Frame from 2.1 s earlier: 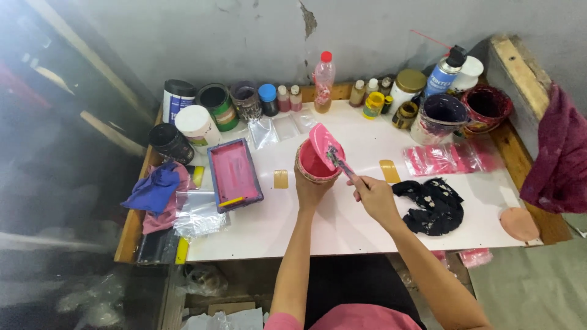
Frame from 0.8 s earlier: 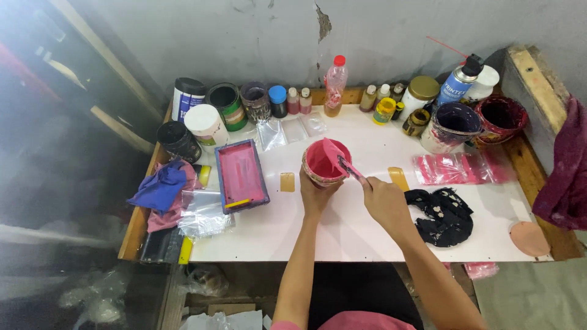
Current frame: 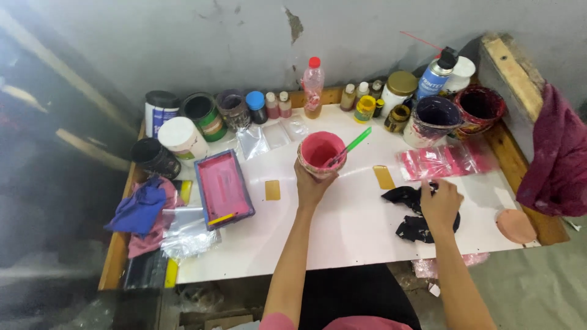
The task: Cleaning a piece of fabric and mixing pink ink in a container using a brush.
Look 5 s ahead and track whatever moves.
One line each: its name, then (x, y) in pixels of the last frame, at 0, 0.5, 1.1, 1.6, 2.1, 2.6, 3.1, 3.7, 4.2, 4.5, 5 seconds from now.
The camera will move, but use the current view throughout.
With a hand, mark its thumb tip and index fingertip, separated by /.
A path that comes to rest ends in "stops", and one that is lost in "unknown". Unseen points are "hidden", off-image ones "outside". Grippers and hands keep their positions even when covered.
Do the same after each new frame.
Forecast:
pink ink container: (322, 155) (339, 106) stops
green-handled spatula brush: (346, 149) (362, 97) stops
black floral cloth: (424, 213) (380, 202) (320, 190) (324, 201) (325, 204) (327, 191) (293, 193) (301, 186) (337, 182) (346, 188) (391, 227)
left hand: (343, 170)/(303, 145) (333, 138)/(311, 128) (299, 176)/(295, 170) (331, 186)/(326, 180) (318, 174)/(321, 186) (301, 178)/(300, 175) (291, 183)/(287, 180) (298, 185)/(297, 183) (326, 184)/(315, 172) (339, 190)/(330, 182) (318, 186)/(320, 181)
right hand: (422, 180)/(433, 181) (364, 204)/(372, 188) (320, 169)/(319, 171) (350, 166)/(324, 168) (330, 193)/(327, 194) (356, 157)/(366, 158) (284, 189)/(274, 176) (294, 178)/(283, 160) (335, 160)/(333, 146) (353, 167)/(365, 153) (410, 213)/(423, 201)

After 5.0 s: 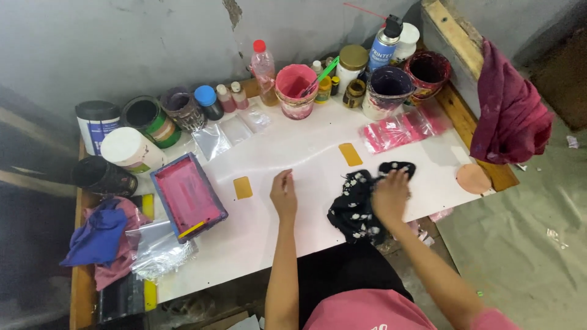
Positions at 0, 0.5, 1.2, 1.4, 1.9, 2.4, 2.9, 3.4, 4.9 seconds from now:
black floral cloth: (366, 202) (311, 213) (263, 202) (257, 196) (289, 189) (294, 191) (289, 197) (339, 202) (408, 167)
left hand: (288, 176)/(290, 171) (270, 184)/(270, 177) (267, 189)/(257, 184) (266, 189)/(259, 184) (286, 187)/(282, 181) (278, 189)/(277, 185) (267, 190)/(266, 188) stops
right hand: (382, 185)/(392, 171) (307, 190)/(300, 175) (229, 204)/(215, 197) (223, 187)/(213, 180) (262, 175)/(250, 164) (266, 180)/(257, 161) (275, 188)/(267, 173) (342, 176)/(354, 162) (417, 150)/(436, 144)

